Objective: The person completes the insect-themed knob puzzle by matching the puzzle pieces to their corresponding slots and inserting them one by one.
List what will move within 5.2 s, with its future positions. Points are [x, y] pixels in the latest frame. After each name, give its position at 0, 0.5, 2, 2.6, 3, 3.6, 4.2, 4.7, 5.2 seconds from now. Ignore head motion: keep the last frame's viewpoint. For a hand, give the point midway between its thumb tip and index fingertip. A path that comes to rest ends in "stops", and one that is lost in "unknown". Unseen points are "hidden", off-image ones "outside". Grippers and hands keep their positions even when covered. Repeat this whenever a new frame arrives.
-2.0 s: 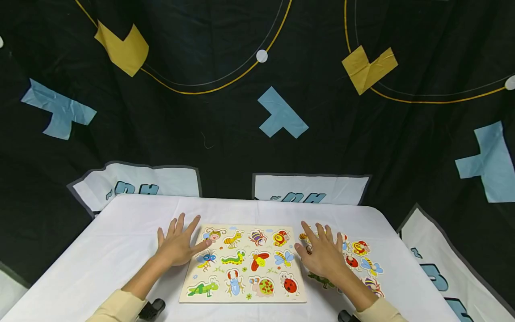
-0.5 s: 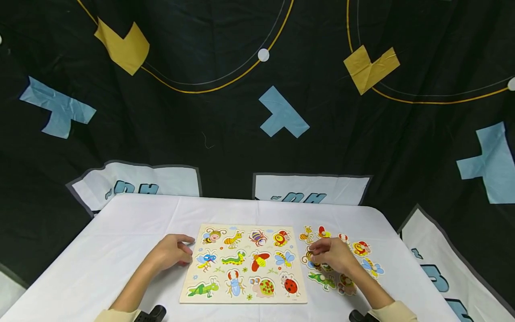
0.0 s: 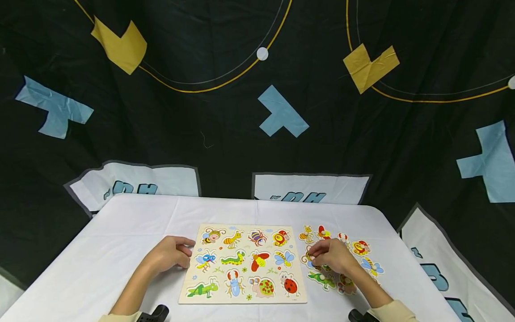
bee puzzle piece: [311, 259] [311, 259] [309, 258] [295, 252] [285, 246] [271, 241] [255, 236] [238, 234] [225, 233]
right hand: [304, 257] [305, 259] [304, 256] [293, 249] [281, 243] [267, 236] [249, 231] [231, 230] [220, 229]

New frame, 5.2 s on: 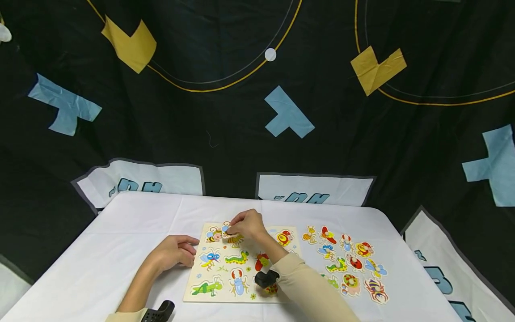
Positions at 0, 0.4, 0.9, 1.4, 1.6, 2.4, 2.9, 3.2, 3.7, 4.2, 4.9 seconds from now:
bee puzzle piece: [229, 232] [221, 231] [215, 232] stops
right hand: [224, 228] [217, 229] [210, 232] [209, 232] [208, 232] [209, 234] [209, 234] [210, 234] [221, 232] [239, 225] [262, 221]

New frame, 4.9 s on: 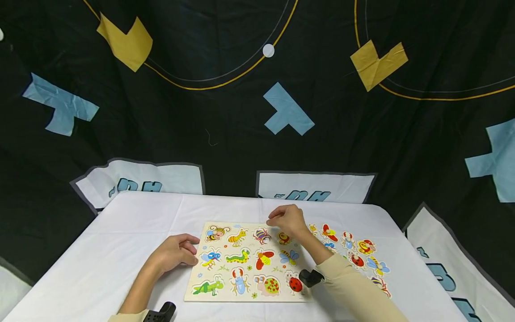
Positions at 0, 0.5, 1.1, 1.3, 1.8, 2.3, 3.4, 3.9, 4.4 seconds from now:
right hand: [263, 220] [273, 216] [290, 216] [295, 216] [306, 222] [304, 228] stops

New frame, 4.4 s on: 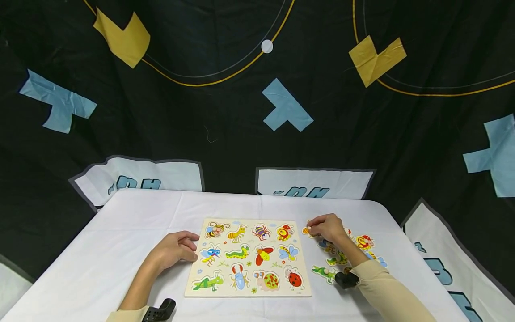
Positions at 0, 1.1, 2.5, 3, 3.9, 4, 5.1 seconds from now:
orange ant puzzle piece: [309, 230] [296, 228] [257, 231] [245, 233] [235, 234] stops
right hand: [303, 227] [291, 223] [251, 228] [239, 231] [229, 232] stops

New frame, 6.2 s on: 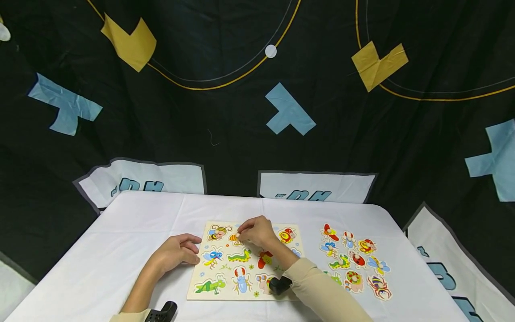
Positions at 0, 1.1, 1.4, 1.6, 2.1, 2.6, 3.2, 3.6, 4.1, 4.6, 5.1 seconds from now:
right hand: [233, 234] [258, 224] [268, 223] [277, 225] [298, 229] [317, 234] [344, 246] [356, 258] [366, 272] [371, 280] [371, 282]

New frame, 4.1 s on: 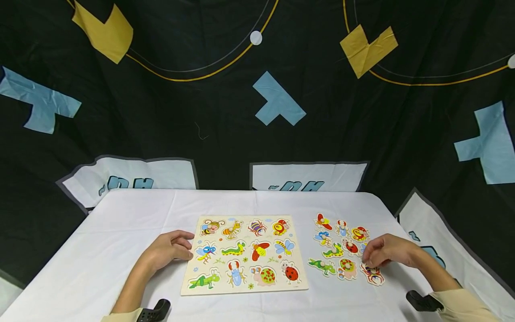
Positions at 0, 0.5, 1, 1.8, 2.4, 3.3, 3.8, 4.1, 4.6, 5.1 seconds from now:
striped spider puzzle piece: [373, 274] [373, 274] [372, 273] [372, 273] [363, 262] [331, 242] [318, 237] [310, 234] [296, 229] [283, 225]
right hand: [358, 261] [364, 268] [363, 270] [364, 269] [355, 258] [323, 239] [310, 233] [303, 231] [290, 227] [277, 222]

